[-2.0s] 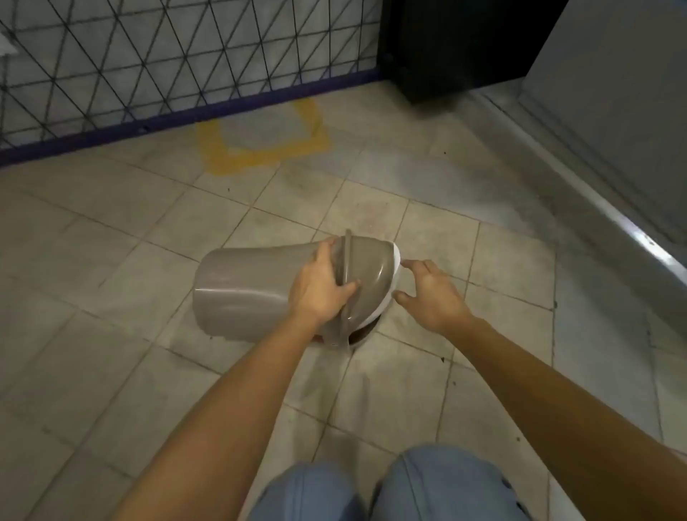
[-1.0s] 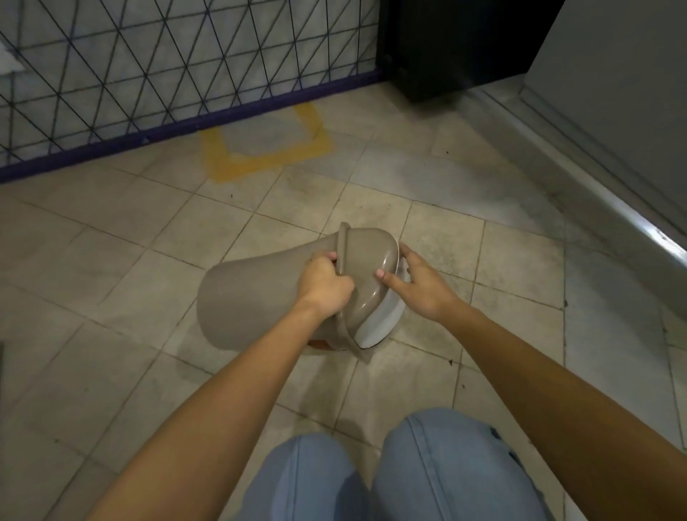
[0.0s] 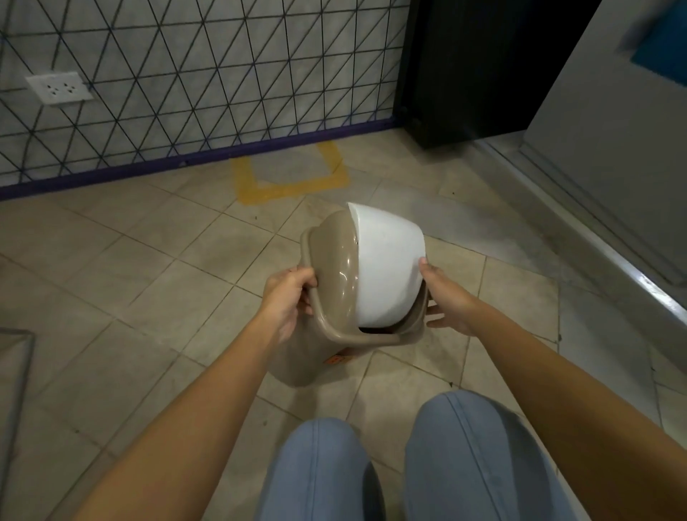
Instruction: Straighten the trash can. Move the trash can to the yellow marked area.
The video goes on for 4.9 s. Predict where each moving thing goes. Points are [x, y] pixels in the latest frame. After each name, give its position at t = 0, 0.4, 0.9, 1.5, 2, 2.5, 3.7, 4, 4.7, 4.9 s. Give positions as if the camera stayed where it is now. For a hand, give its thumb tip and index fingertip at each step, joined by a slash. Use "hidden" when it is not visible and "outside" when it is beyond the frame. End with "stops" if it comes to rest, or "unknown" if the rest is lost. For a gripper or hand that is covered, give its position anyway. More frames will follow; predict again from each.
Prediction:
beige trash can with white swing lid: [349, 288] [356, 297] [357, 291] [356, 292] [343, 270] [337, 244] [315, 207] [308, 194] [305, 173] [306, 164]
left hand: [313, 285]/[312, 283] [295, 303]/[293, 298] [291, 302]/[292, 285] [313, 325]/[291, 269] [330, 302]/[279, 252] [323, 270]/[277, 230] [300, 235]/[258, 188] [294, 222]/[254, 181] [291, 195]/[256, 176] [292, 185]/[256, 169]
right hand: [420, 256]/[419, 266] [422, 275]/[415, 280] [427, 312]/[418, 278] [396, 341]/[411, 269] [380, 309]/[390, 243] [369, 280]/[378, 222] [343, 239]/[356, 185] [335, 225]/[348, 173] [332, 196]/[351, 172] [332, 186]/[351, 164]

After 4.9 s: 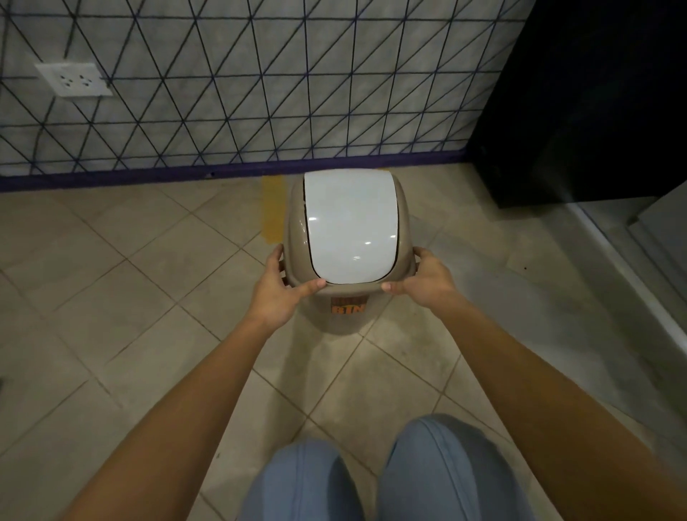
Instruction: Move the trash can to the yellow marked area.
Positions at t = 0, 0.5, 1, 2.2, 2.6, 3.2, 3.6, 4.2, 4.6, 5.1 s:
beige trash can with white swing lid: [349, 247] [348, 215] [337, 195] [331, 165] [329, 156] [330, 139] [328, 130] [331, 120] stops
left hand: [325, 281]/[282, 241] [324, 244]/[284, 212] [315, 219]/[277, 193] [308, 183]/[276, 162] [308, 175]/[274, 154] [311, 156]/[283, 135] [308, 147]/[278, 128] [315, 136]/[285, 116] [322, 139]/[293, 109] [320, 137]/[293, 107]
right hand: [380, 286]/[410, 249] [374, 250]/[401, 218] [363, 228]/[392, 198] [355, 194]/[379, 170] [354, 183]/[375, 159] [353, 163]/[370, 143] [350, 156]/[371, 132] [355, 139]/[375, 119] stops

